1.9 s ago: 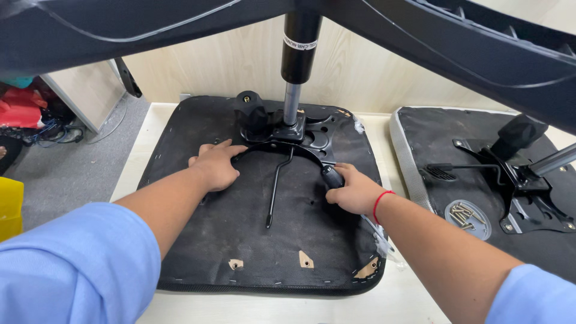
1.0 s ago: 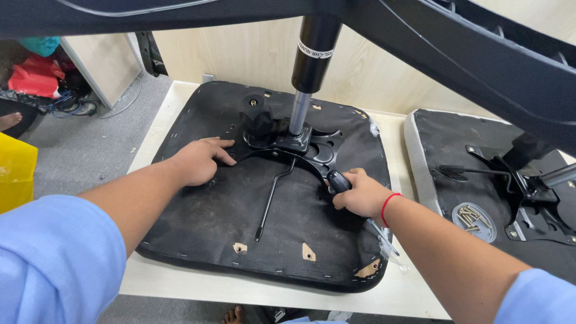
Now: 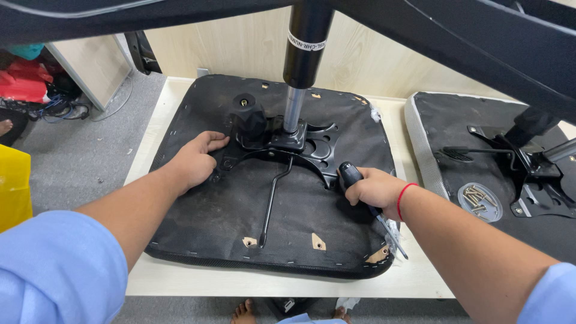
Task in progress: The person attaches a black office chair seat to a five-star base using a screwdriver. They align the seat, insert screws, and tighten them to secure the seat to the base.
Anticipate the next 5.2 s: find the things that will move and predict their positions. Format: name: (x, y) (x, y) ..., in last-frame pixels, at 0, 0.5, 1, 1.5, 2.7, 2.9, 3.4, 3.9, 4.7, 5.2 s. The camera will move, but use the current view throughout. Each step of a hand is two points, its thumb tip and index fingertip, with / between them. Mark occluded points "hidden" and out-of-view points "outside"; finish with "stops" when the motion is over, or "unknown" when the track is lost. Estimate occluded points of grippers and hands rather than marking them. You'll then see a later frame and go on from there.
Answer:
black-handled screwdriver: (353, 180) (351, 184) (350, 184) (353, 184) (344, 182) (343, 181) (328, 179) (362, 163) (325, 183) (349, 167)
five-star chair base with column and mounting plate: (304, 54) (300, 58) (299, 57) (298, 62) (295, 63) (295, 64) (298, 62) (295, 62) (300, 61) (301, 63)
left hand: (208, 168)/(223, 139) (207, 158)/(218, 137) (236, 135)/(238, 111) (236, 143)/(234, 120) (221, 184)/(225, 139) stops
right hand: (351, 203)/(340, 189) (351, 208)/(335, 189) (350, 209)/(332, 182) (352, 209)/(333, 182) (333, 195)/(340, 173) (333, 194)/(340, 173) (329, 188)/(330, 176) (357, 176)/(365, 161) (333, 189)/(329, 177) (353, 180)/(356, 167)

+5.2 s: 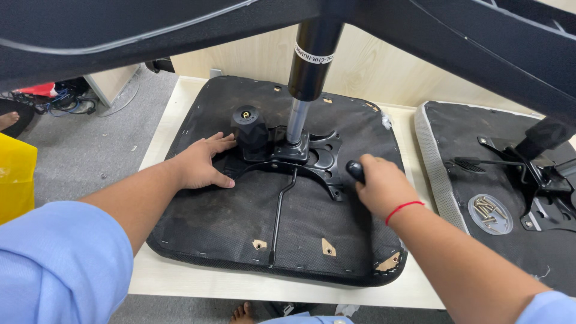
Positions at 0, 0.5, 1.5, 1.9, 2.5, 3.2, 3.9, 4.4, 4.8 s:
black-handled screwdriver: (356, 172) (379, 164) (355, 168) (355, 167) (355, 167) stops
right hand: (360, 185)/(364, 172) (371, 177)/(378, 168) (345, 187)/(349, 178) (344, 186)/(349, 177) (345, 187)/(349, 178) (345, 187)/(350, 179) (344, 186)/(349, 178) (346, 187)/(350, 179) (348, 182)/(359, 175)

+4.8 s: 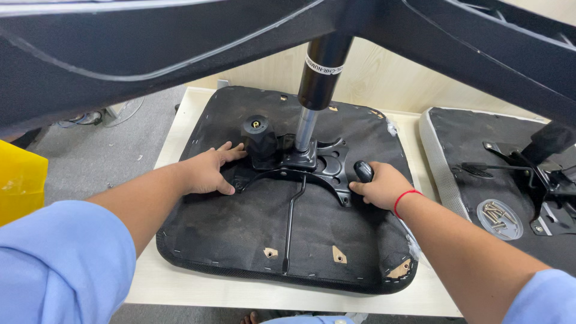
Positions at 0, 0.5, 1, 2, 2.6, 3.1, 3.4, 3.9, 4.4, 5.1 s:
black-handled screwdriver: (364, 173) (369, 157) (372, 171) (372, 171) (372, 171) (372, 171) (372, 171) (373, 170) (381, 157) (389, 151)
small metal screw: hidden hidden hidden (426, 186) (355, 200) (349, 197) (349, 199) (355, 201) stops
left hand: (229, 194)/(247, 151) (229, 191)/(245, 152) (225, 191)/(240, 155) (256, 188)/(240, 153) unknown
right hand: (353, 188)/(363, 181) (371, 172)/(374, 160) (483, 200)/(483, 191) (421, 185)/(419, 180) (355, 201)/(354, 195) (350, 200)/(346, 196) (349, 199)/(347, 197) (368, 181)/(378, 159) (379, 163)/(419, 122) (380, 159)/(426, 107)

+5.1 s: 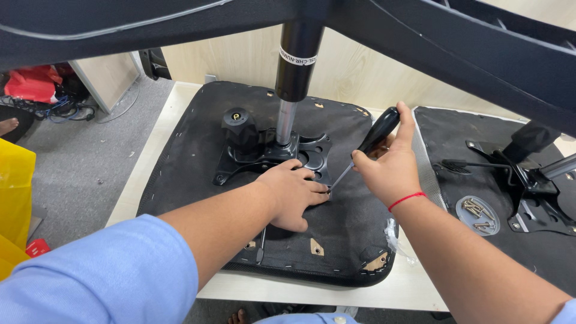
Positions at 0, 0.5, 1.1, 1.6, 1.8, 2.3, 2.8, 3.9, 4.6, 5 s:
black-handled screwdriver: (365, 147) (345, 158) (352, 162) (342, 165) (334, 163) (344, 153) (348, 150) (346, 156) (355, 154) (353, 157)
left hand: (301, 225)/(326, 195) (304, 228)/(324, 195) (306, 222)/(316, 202) (332, 194)/(331, 165) (356, 181)/(347, 162) (356, 172)/(342, 156) (350, 172)/(339, 155) (353, 178)/(343, 159) (355, 170)/(356, 142) (359, 177)/(355, 150)
right hand: (357, 154)/(402, 104) (355, 139)/(359, 108) (358, 133)/(372, 125) (347, 143)/(340, 128) (338, 138)/(354, 139) (353, 134)/(363, 125) (353, 130)/(364, 116) (351, 127)/(359, 117) (353, 118)/(385, 134) (364, 130)/(368, 125)

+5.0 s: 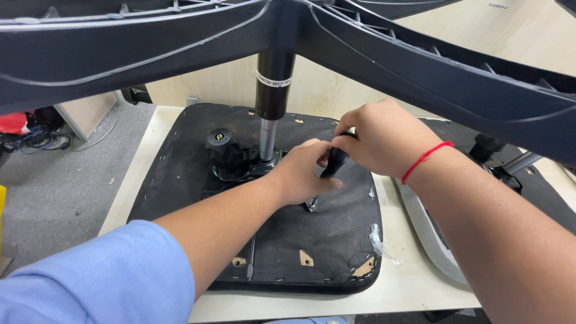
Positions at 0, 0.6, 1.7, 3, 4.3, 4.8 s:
left hand: (338, 186)/(333, 160) (338, 183)/(329, 154) (327, 176)/(335, 149) (334, 185)/(331, 157) (333, 181)/(328, 163) (336, 178)/(328, 167)
right hand: (338, 142)/(342, 137) (332, 146)/(342, 137) (338, 146)/(333, 141) (331, 146)/(339, 145) (337, 155)/(346, 136) (335, 151)/(343, 150)

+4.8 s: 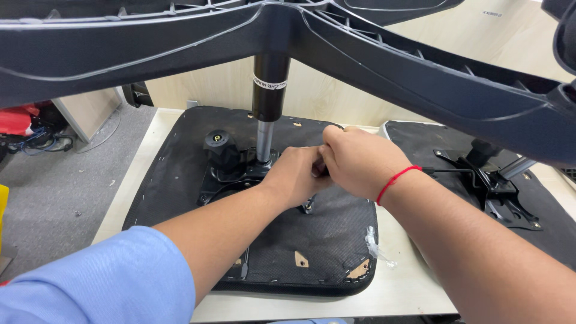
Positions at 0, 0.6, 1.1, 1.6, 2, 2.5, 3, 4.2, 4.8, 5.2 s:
black-handled screwdriver: (320, 168) (325, 172) (316, 174) (311, 174) (346, 155) (335, 189) (323, 192) stops
small metal screw: hidden hidden hidden hidden hidden hidden hidden (441, 200) (244, 190) (213, 193)
left hand: (331, 179)/(323, 169) (330, 185)/(323, 167) (294, 190)/(296, 177) (268, 204)/(277, 197) (271, 208)/(267, 199) (206, 195)/(199, 186) (203, 200)/(200, 184) (197, 207)/(198, 188) (199, 203)/(202, 185) (201, 203)/(203, 187)
right hand: (329, 152)/(337, 152) (332, 154)/(344, 154) (331, 160)/(328, 145) (309, 172)/(328, 181) (360, 138)/(359, 145) (334, 185)/(345, 176) (369, 185)/(379, 183) (440, 206)/(447, 208) (247, 190)/(250, 183) (216, 191)/(215, 186)

